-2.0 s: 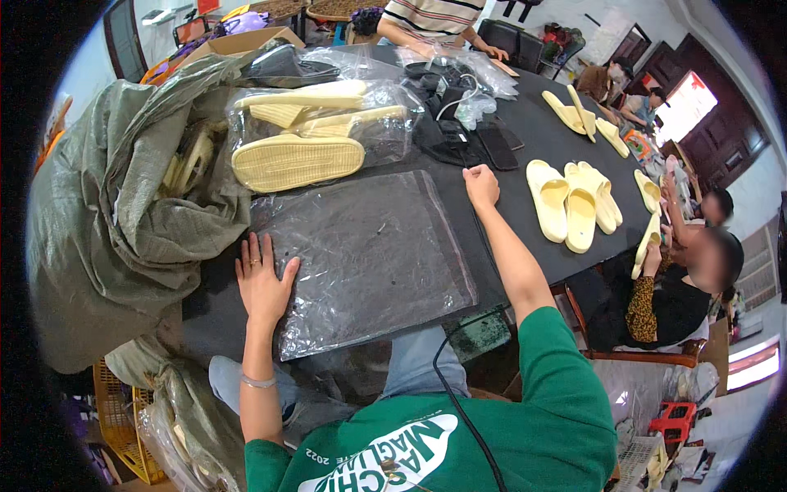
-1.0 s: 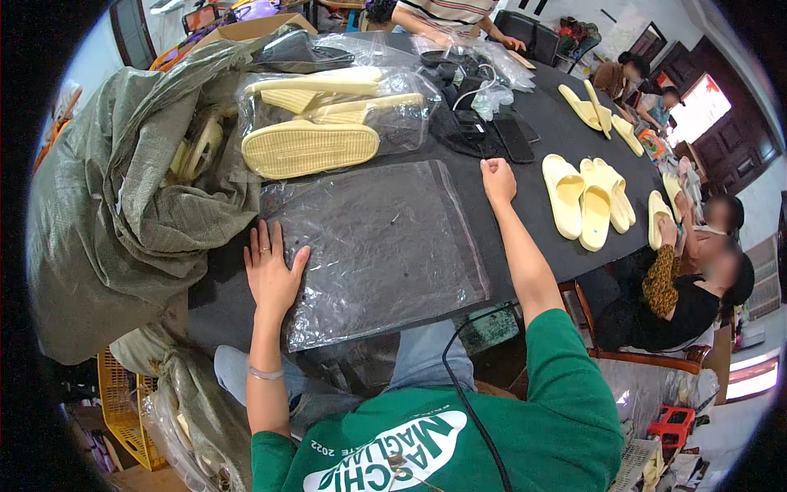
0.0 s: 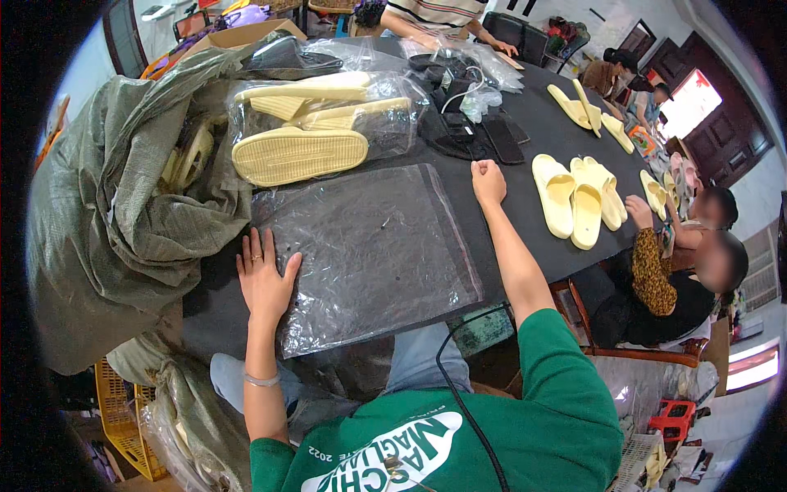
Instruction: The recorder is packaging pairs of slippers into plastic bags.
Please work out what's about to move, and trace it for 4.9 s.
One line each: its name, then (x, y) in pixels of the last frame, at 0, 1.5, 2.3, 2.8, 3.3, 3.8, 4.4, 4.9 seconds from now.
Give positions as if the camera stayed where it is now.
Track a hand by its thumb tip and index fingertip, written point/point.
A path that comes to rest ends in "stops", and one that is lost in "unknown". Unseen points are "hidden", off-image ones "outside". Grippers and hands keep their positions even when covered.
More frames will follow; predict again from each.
pair of pale yellow slippers: (312, 144) (312, 144) (299, 138) (359, 235) (375, 279) (363, 253) (357, 247) (365, 244)
clear plastic bag: (328, 137) (328, 137) (314, 134) (352, 232) (368, 292) (348, 273) (349, 262) (371, 262)
left hand: (295, 257)/(265, 231) (294, 257)/(261, 233) (298, 252)/(270, 230) (275, 252)/(259, 229) (271, 248)/(264, 243) (245, 223)/(248, 213) (292, 257)/(266, 230) (294, 263)/(269, 233)
right hand: (473, 162)/(480, 166) (476, 158)/(480, 158) (328, 154)/(325, 130) (421, 254)/(417, 232) (487, 221)/(470, 229) (502, 197)/(489, 198) (405, 252)/(386, 223) (363, 240)/(367, 234)

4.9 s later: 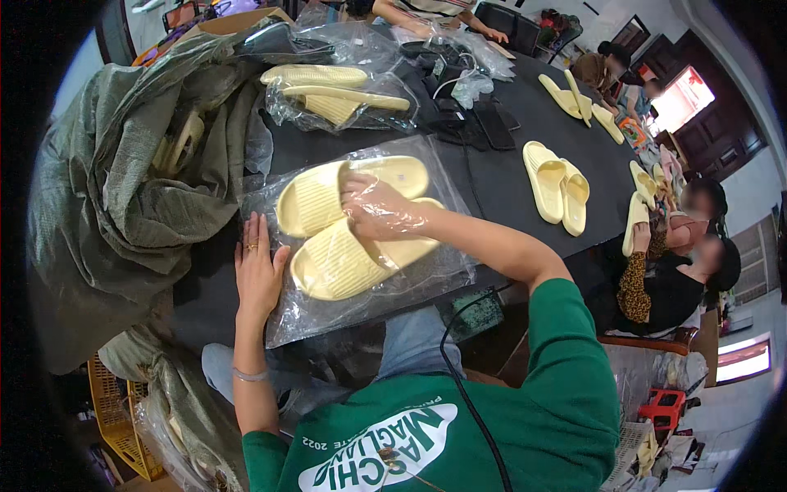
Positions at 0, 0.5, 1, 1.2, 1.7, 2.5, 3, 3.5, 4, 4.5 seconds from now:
pair of pale yellow slippers: (357, 226) (532, 145) (383, 201) (364, 227) (364, 200) (320, 158) (296, 228) (320, 250) (320, 262) (373, 224)
clear plastic bag: (366, 240) (353, 243) (353, 243) (322, 256) (274, 271) (285, 280) (291, 289) (319, 249) (334, 235) (324, 240)
left hand: (285, 246)/(260, 217) (273, 250)/(233, 231) (273, 255)/(249, 218) (266, 262)/(243, 229) (286, 320)/(249, 286) (274, 342)/(274, 336) (276, 330)/(270, 333) (275, 323)/(272, 311) (293, 319)/(281, 293) (300, 310)/(271, 280)
right hand: (356, 222)/(359, 216) (546, 143)/(547, 133) (389, 195)/(394, 186) (373, 220)/(375, 211) (382, 176)/(371, 171) (304, 168)/(302, 181) (315, 200)/(308, 197) (326, 239)/(321, 235) (329, 254)/(321, 246) (384, 215)/(385, 207)

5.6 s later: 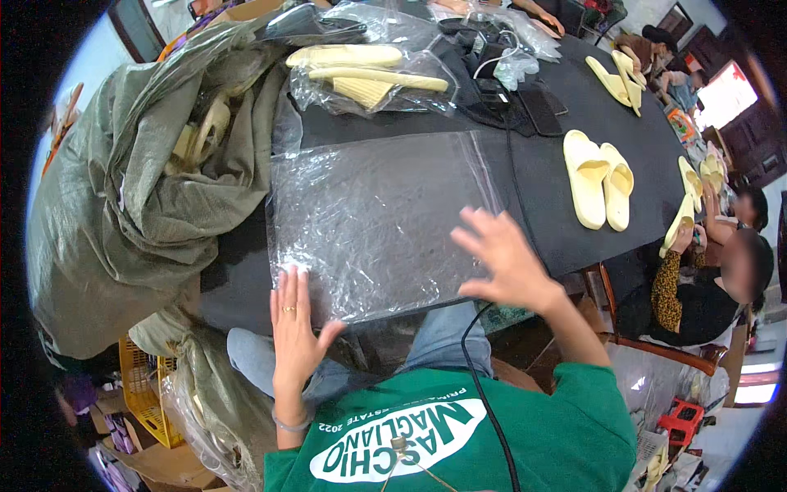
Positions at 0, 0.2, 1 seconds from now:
clear plastic bag: (384, 224) (390, 220) (404, 208)
left hand: (330, 315)/(297, 275) (336, 334)/(336, 294) (350, 298)/(357, 277)
right hand: (472, 281)/(463, 229) (456, 312)/(434, 266) (506, 270)/(505, 245)

